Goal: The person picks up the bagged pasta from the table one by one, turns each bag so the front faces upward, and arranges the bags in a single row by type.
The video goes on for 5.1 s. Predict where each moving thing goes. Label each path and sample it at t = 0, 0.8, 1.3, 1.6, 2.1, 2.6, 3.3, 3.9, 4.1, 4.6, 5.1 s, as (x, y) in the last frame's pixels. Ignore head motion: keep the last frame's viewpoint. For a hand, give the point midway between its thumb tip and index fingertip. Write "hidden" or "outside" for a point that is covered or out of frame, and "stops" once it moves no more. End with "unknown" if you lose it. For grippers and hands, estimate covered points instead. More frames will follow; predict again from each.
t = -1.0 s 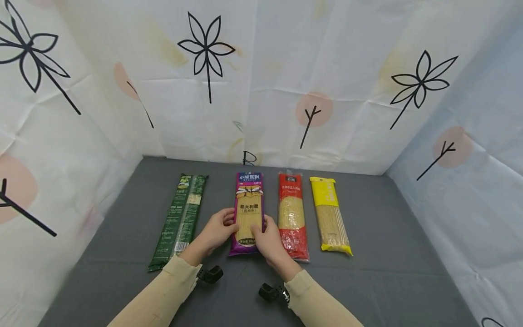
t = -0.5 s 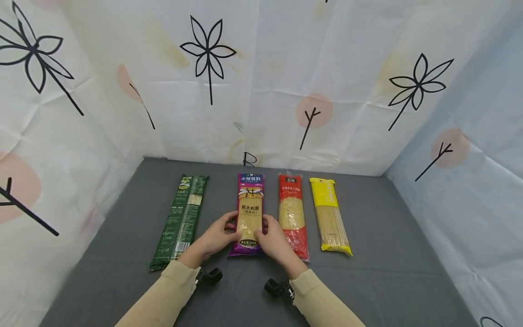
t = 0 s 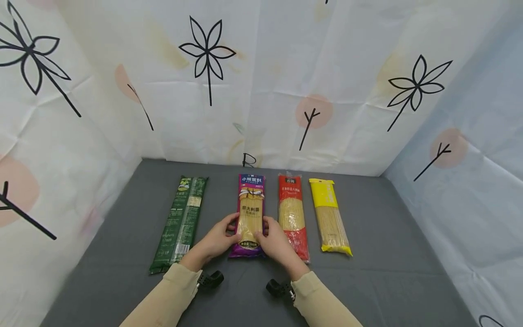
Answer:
green spaghetti bag: (181, 223) (181, 223) (181, 223) (181, 223) (181, 223) (184, 223) (191, 227) (197, 228) (199, 227) (207, 196) (202, 197)
left hand: (239, 224) (235, 222) (202, 205) (185, 202) (173, 209) (174, 214) (179, 216) (188, 216) (191, 212) (196, 190) (192, 187)
right hand: (257, 225) (256, 224) (223, 220) (206, 223) (196, 232) (196, 232) (195, 234) (199, 236) (198, 234) (208, 213) (208, 219)

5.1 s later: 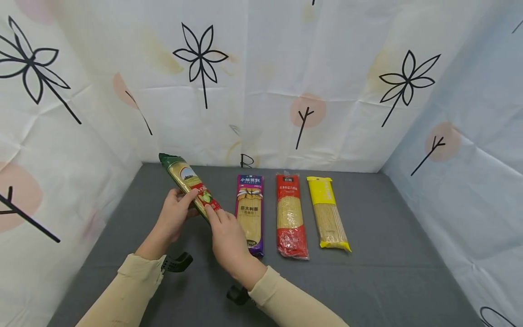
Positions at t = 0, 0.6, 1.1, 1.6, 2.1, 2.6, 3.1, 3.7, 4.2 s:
green spaghetti bag: (200, 197) (199, 201) (196, 202) (199, 208) (203, 216) (206, 221) (205, 217) stops
left hand: (190, 188) (184, 191) (181, 192) (185, 189) (197, 196) (204, 218) (197, 214) stops
right hand: (206, 219) (202, 227) (201, 229) (214, 225) (214, 235) (211, 237) (206, 236) stops

